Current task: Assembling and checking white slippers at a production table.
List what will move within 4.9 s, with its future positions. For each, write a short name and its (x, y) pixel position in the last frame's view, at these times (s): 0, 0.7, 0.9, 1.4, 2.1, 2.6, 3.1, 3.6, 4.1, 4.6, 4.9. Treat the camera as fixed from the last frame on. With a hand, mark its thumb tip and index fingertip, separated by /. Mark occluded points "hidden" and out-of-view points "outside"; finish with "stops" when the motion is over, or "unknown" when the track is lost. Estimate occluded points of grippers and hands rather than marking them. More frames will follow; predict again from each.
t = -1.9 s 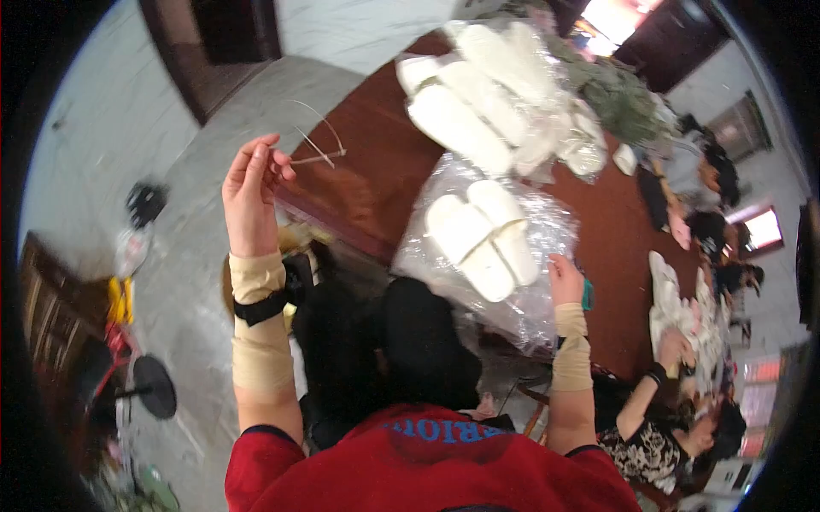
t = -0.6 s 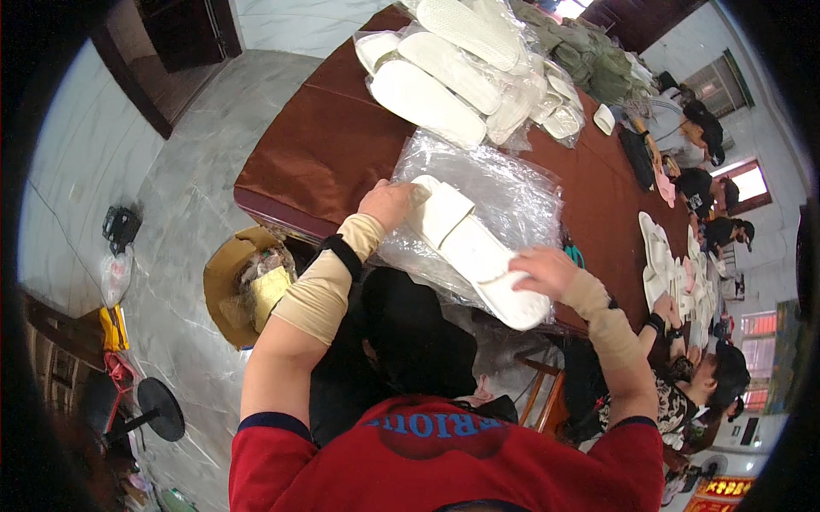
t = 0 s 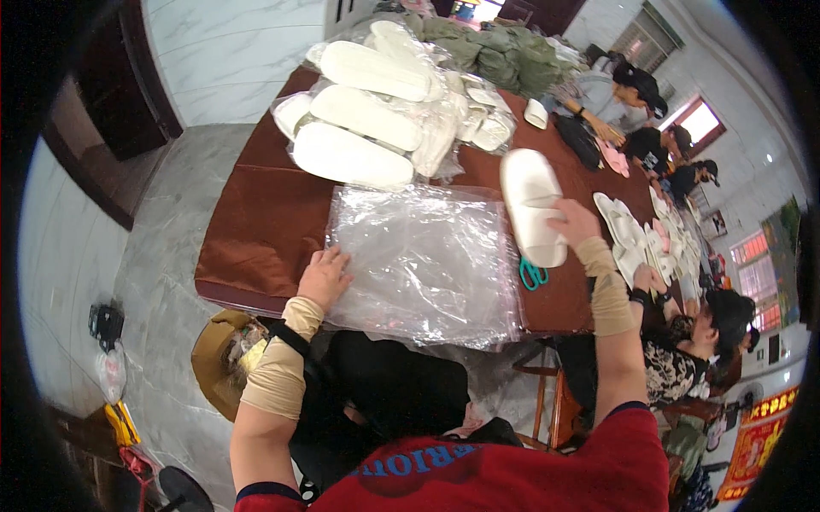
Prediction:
pair of white slippers: (533, 207) (592, 218) stops
pair of white slippers: (356, 143) (356, 146) (347, 136) (397, 208) (428, 285) (448, 247) (408, 259) (412, 273) (406, 275) (461, 277) (525, 283)
clear plastic bag: (359, 143) (358, 145) (357, 133) (404, 207) (429, 283) (446, 252) (418, 262) (413, 271) (406, 271) (420, 267) (416, 265)
left hand: (349, 279)/(347, 256) (354, 278)/(352, 255) (351, 279)/(349, 255) (350, 275)/(347, 252) (391, 297)/(422, 268) (382, 233)/(376, 233) (350, 236)/(352, 221) (342, 258)/(341, 229) (330, 255)/(331, 229) (334, 256)/(336, 231) unknown
right hand: (549, 221)/(554, 207) (411, 145)/(411, 148) (422, 70)/(416, 72) (512, 110)/(494, 105) (516, 238)/(519, 222) (566, 233)/(545, 226) (525, 266)/(515, 263) (493, 304)/(484, 300) (451, 300)/(463, 264) (508, 284)/(513, 271) (573, 293)/(578, 283)

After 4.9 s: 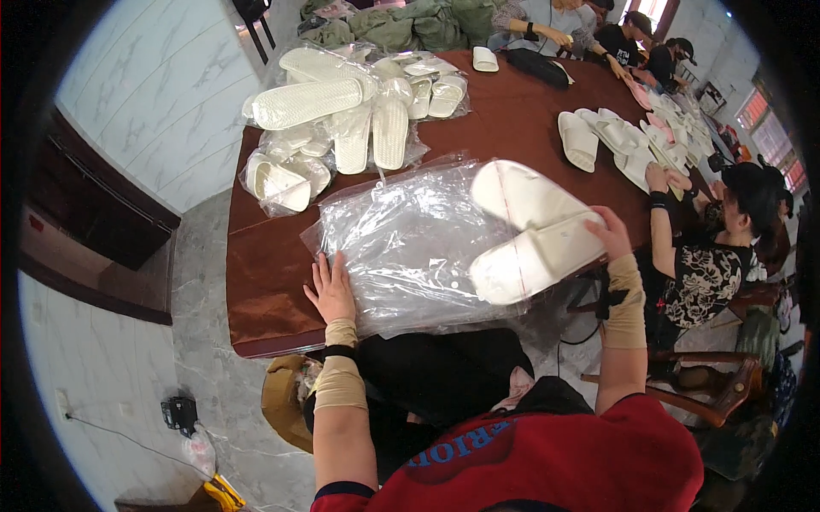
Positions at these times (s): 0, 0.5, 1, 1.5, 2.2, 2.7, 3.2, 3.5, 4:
teal-handled scissors: (532, 213) (529, 212) (526, 211) (525, 222) (426, 254) (423, 257) (414, 252) (484, 205) (503, 211)
pair of white slippers: (532, 233) (464, 205) (429, 247) (429, 247) (407, 250) (397, 253) stops
thin plastic tie: hidden hidden hidden hidden (394, 252) (362, 236) (369, 244) (252, 256) hidden
right hand: (586, 224)/(588, 212) (535, 198)/(529, 187) (530, 226)/(529, 209) (529, 234)/(529, 209) (434, 266)/(428, 231) (433, 262)/(422, 232) (429, 261)/(418, 236) (486, 205)/(485, 181) (444, 233)/(446, 230)

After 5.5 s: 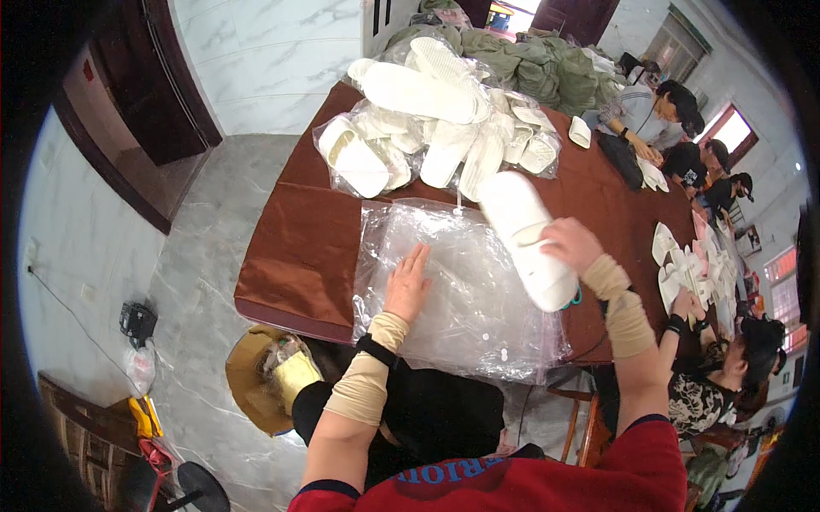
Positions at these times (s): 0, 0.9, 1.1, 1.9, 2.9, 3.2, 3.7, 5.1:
pair of white slippers: (528, 241) (603, 226) stops
pair of white slippers: (420, 87) (421, 65) (422, 133) (439, 284) (439, 284) (440, 282) (442, 287) (639, 245)
clear plastic bag: (420, 87) (431, 57) (436, 107) (464, 285) (458, 293) (464, 290) (466, 296) (465, 287)
left hand: (428, 286)/(425, 250) (434, 301)/(433, 275) (423, 262)/(379, 219) (396, 282)/(383, 255) (389, 286)/(380, 261) (393, 280)/(384, 256) (389, 280)/(382, 256) (386, 281)/(382, 256)
right hand: (543, 254)/(545, 245) (492, 4)/(497, 5) outside (535, 272)/(533, 271) (555, 266)/(542, 261) (508, 286)/(506, 263) (496, 302)/(489, 276) (654, 276)/(665, 258)

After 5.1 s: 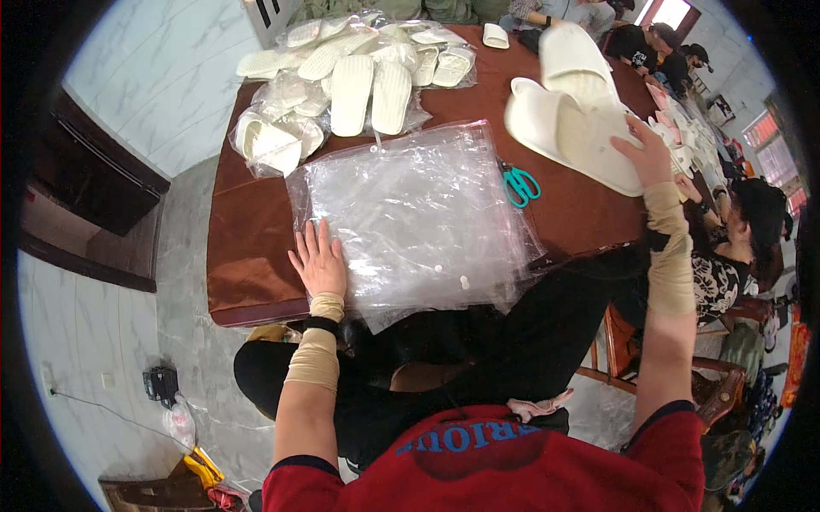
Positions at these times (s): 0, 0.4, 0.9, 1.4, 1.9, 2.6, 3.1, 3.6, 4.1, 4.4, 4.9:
teal-handled scissors: (518, 184) (518, 184) (518, 184) (518, 182) (515, 185) (459, 207) (516, 183) (532, 204) stops
pair of white slippers: (574, 113) (434, 204) (436, 197) (424, 209) (415, 214) (409, 205) (423, 209) (423, 209) (413, 213) (413, 223) (426, 205)
thin plastic tie: hidden (460, 206) (467, 210) hidden hidden (420, 203) (438, 216) (232, 288) hidden hidden hidden
left hand: (336, 243)/(323, 221) (343, 240)/(327, 219) (349, 236)/(343, 215) (360, 252)/(363, 227) (433, 209)/(428, 198) (423, 210)/(412, 204) (428, 221)/(412, 216) (182, 393)/(170, 391) (239, 322)/(228, 310) (360, 228)/(355, 207) (377, 229)/(367, 181)
right hand: (611, 145)/(619, 124) (479, 221)/(479, 201) (486, 225)/(483, 202) (522, 196)/(521, 177) (515, 193)/(520, 172) (460, 191)/(441, 214) (504, 185)/(507, 168) (527, 180)/(531, 182) (444, 225)/(439, 215) (445, 233)/(446, 224) (454, 242)/(454, 224)

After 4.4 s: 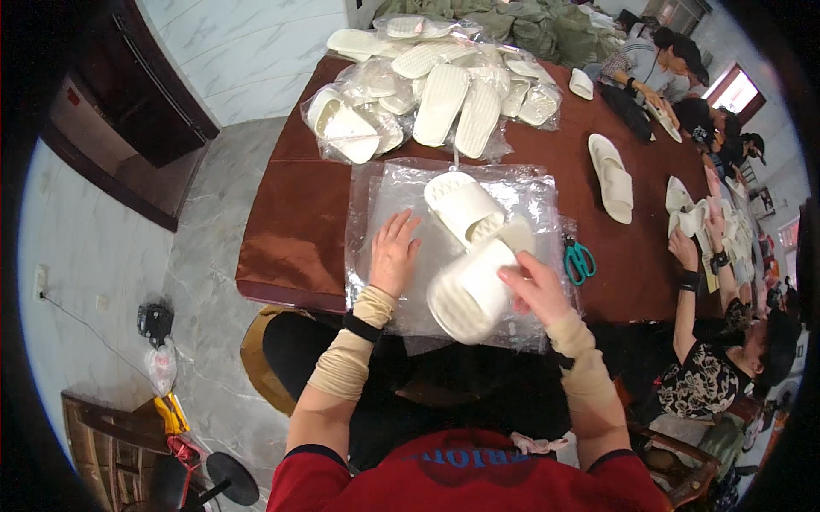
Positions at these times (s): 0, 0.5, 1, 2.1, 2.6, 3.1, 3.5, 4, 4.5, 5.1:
pair of white slippers: (475, 256) (490, 241) (561, 180) (618, 177) stops
pair of white slippers: (459, 110) (459, 110) (459, 110) (614, 143) hidden (551, 179) (476, 234) (444, 246) stops
clear plastic bag: (459, 110) (459, 110) (459, 110) (617, 145) hidden (555, 178) (476, 238) (482, 241) (459, 250) (463, 254)
left hand: (418, 243)/(419, 221) (431, 247)/(435, 198) (426, 246)/(422, 202) (429, 252)/(426, 218) (434, 248)/(431, 215) (418, 218)/(415, 199) (410, 220)/(406, 204) (422, 231)/(416, 225) (373, 248)/(376, 219) (381, 251)/(380, 219)
right hand: (505, 275)/(505, 265) (507, 284)/(510, 267) (569, 198)/(573, 184) (650, 111)/(650, 109) unknown

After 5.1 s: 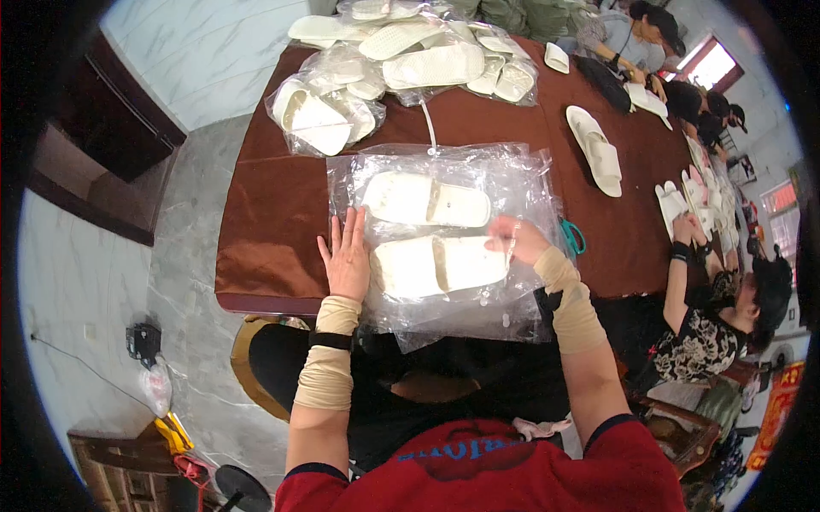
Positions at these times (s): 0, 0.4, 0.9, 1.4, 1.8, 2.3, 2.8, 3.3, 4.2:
pair of white slippers: (433, 234) (433, 222) (647, 175) (623, 200) stops
clear plastic bag: (451, 239) (451, 233) (489, 232) (451, 235) (475, 238) (470, 213) (451, 225) (464, 228) (464, 228)
left hand: (364, 243)/(360, 210) (371, 243)/(372, 212) (398, 227)/(400, 200) (326, 213)/(314, 187) (349, 222)/(355, 194) (400, 257)/(407, 230) (327, 236)/(328, 216) (384, 256)/(374, 218) (376, 272)/(356, 237)
right hand: (486, 254)/(490, 242) (482, 213)/(484, 210) (691, 209)/(689, 205) (496, 266)/(491, 237) (406, 350)/(395, 326) (473, 247)/(479, 225) (477, 294)/(469, 288) (498, 275)/(497, 258) (555, 246)/(564, 235)

